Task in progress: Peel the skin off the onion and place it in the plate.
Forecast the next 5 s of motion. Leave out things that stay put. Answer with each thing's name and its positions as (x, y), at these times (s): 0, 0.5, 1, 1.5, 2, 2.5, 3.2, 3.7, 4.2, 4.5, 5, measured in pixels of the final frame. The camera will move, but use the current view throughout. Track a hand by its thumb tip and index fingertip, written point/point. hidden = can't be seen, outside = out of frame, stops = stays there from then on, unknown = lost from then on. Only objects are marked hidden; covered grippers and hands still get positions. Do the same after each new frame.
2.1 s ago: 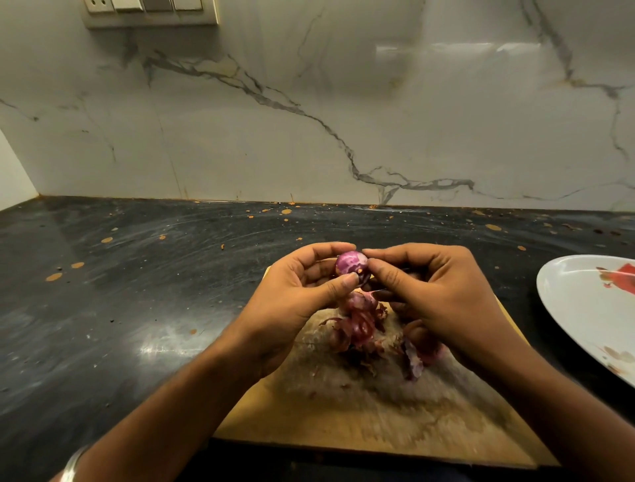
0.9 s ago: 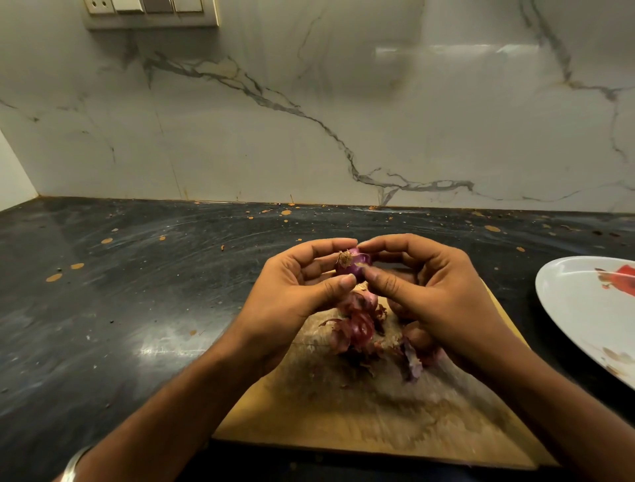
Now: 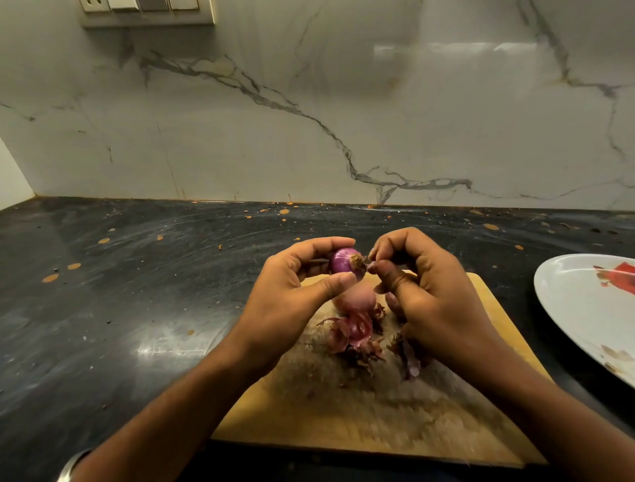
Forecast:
small purple onion: (347, 263) (343, 266) (354, 275) (350, 279) (345, 267) (345, 269) (350, 268) (337, 270) (349, 281) (349, 282) (333, 262)
left hand: (355, 284)/(356, 244) (354, 282)/(357, 253) (364, 292)/(362, 261) (357, 279)/(359, 273) (340, 263)/(354, 252) (345, 266)/(355, 261) (340, 256)/(363, 251) (328, 243)/(352, 267) (356, 268)/(351, 280) (347, 261)/(362, 274) (332, 262)/(347, 243)
right hand: (373, 268)/(374, 262) (366, 274)/(359, 263) (377, 275)/(370, 270) (372, 277)/(366, 274) (368, 281)/(363, 270) (370, 273)/(360, 263) (384, 264)/(377, 275) (357, 278)/(361, 257) (370, 274)/(363, 279) (374, 272)/(369, 279) (393, 256)/(391, 282)

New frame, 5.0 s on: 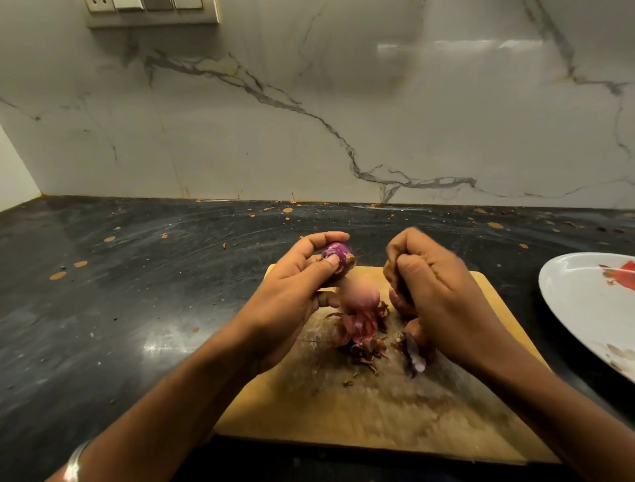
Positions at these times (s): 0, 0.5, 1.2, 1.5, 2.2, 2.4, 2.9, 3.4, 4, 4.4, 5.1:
small purple onion: (337, 259) (350, 265) (355, 275) (356, 274) (344, 262) (341, 261) (350, 264) (350, 267) (352, 272) (356, 279) (339, 263)
left hand: (336, 260)/(351, 241) (355, 281)/(360, 249) (359, 290)/(367, 256) (354, 277)/(366, 257) (326, 248)/(353, 243) (333, 257)/(344, 238) (353, 275)/(357, 250) (351, 267)/(355, 251) (342, 260)/(356, 258) (360, 288)/(359, 267) (331, 250)/(345, 243)
right hand: (398, 253)/(395, 279) (368, 272)/(362, 264) (375, 288)/(374, 284) (382, 284)/(376, 284) (373, 282)/(372, 279) (367, 285)/(356, 268) (374, 272)/(365, 262) (387, 264)/(381, 264) (371, 269)/(363, 267) (374, 276)/(370, 278) (367, 275)/(367, 261)

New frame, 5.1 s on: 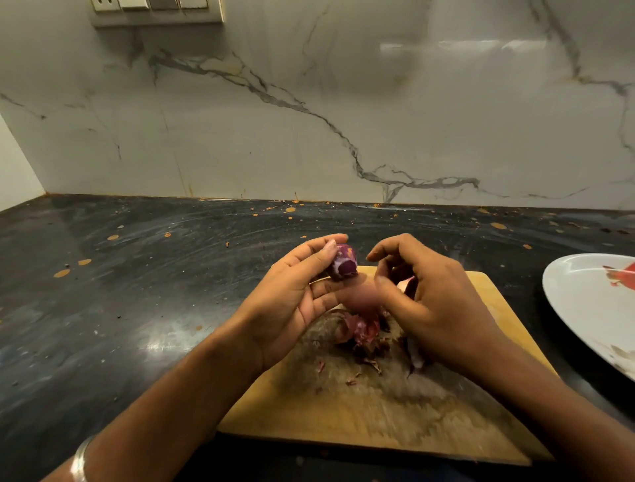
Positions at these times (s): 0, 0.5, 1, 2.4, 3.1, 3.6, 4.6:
small purple onion: (342, 262) (356, 261) (357, 267) (351, 263) (373, 263) (507, 260) outside
left hand: (335, 250)/(348, 242) (337, 253)/(355, 248) (344, 260)/(357, 253) (340, 259)/(352, 245) (363, 271)/(369, 249) (493, 264)/(491, 248) outside/(615, 295)
right hand: (371, 274)/(371, 261) (388, 259)/(375, 244) (380, 264)/(370, 251) (386, 263)/(375, 263) (372, 279)/(370, 242) (518, 275)/(508, 239) outside

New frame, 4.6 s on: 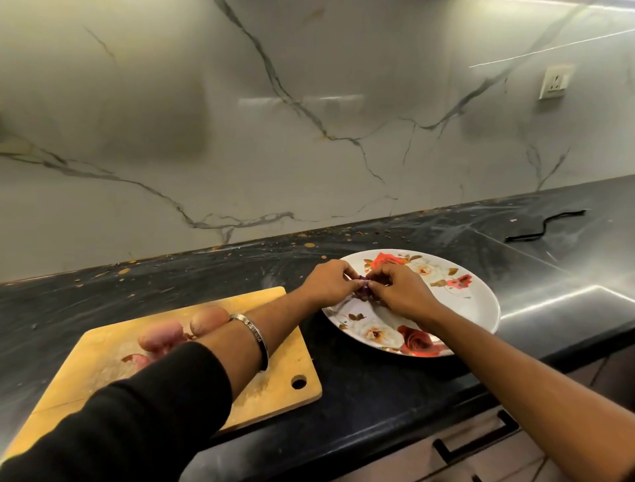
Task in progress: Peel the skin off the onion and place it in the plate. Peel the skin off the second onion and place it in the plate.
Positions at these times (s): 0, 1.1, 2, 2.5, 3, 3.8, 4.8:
larger pink onion: (161, 335) (161, 335) (145, 312) (133, 316) (124, 305) (139, 313) (135, 318)
left hand: (363, 281)/(357, 279) (170, 311)/(174, 303) (129, 289)/(166, 297) (116, 294)/(150, 298) (100, 294)/(134, 288) (124, 315)/(138, 288) (126, 314)/(145, 293)
right hand: (370, 282)/(367, 276) (187, 314)/(187, 302) (150, 300)/(148, 292) (151, 313)/(146, 314) (144, 325)/(141, 333) (160, 311)/(152, 300) (144, 314)/(144, 306)

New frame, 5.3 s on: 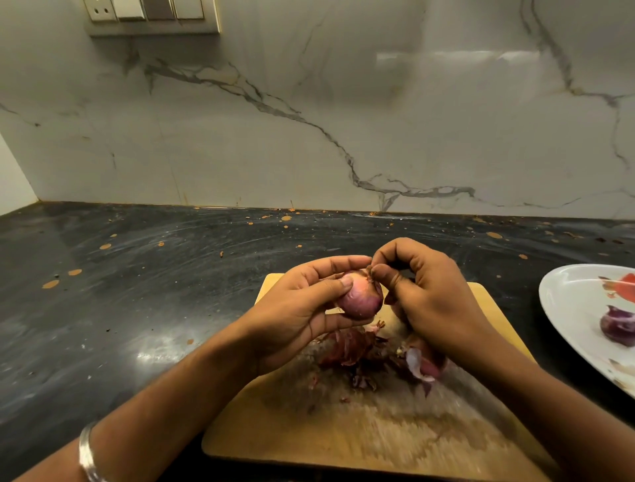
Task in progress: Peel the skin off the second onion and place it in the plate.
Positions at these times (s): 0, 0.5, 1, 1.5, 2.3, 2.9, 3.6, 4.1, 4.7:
larger pink onion: (359, 295) (334, 278) (346, 280) (348, 284) (345, 289) (346, 290) (334, 279) stops
left hand: (351, 281)/(370, 264) (320, 269)/(344, 254) (344, 280)/(353, 253) (359, 294)/(352, 259) (341, 268)/(360, 265) (348, 266)/(366, 276) (329, 257)/(350, 262) (331, 272)/(346, 268) (346, 282)/(346, 262)
right hand: (373, 269)/(373, 277) (382, 273)/(373, 277) (358, 280)/(357, 263) (372, 274)/(364, 273) (353, 284)/(364, 290) (357, 270)/(367, 296) (368, 276)/(360, 277) (358, 289)/(360, 283) (359, 289)/(362, 283)

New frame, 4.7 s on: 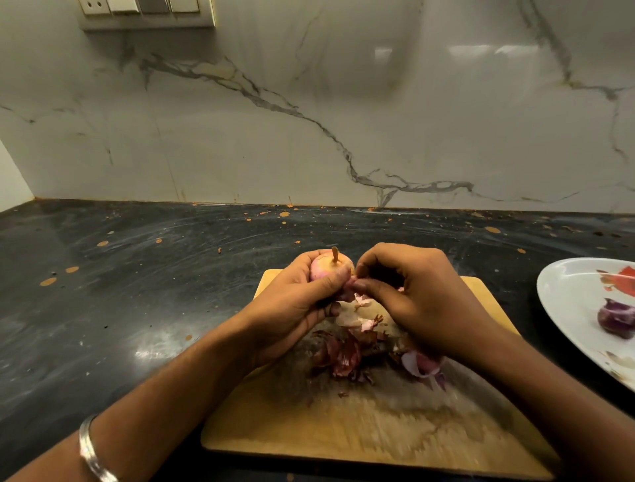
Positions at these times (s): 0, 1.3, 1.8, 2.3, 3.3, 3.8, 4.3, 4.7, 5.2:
larger pink onion: (333, 275) (339, 266) (344, 273) (343, 279) (342, 279) (345, 274) (340, 266) (329, 252) (338, 257)
left hand: (344, 276)/(344, 257) (328, 251)/(343, 248) (341, 268)/(352, 255) (342, 274)/(352, 259) (345, 275)/(351, 256) (340, 269)/(351, 252) (347, 281)/(351, 241) (321, 252)/(331, 237) (329, 262)/(334, 241)
right hand: (357, 284)/(360, 278) (348, 301)/(359, 303) (362, 268)/(360, 262) (363, 270)/(360, 274) (363, 271)/(361, 276) (373, 258)/(373, 260) (383, 253)/(383, 256) (381, 263)/(372, 267) (370, 259)/(366, 254)

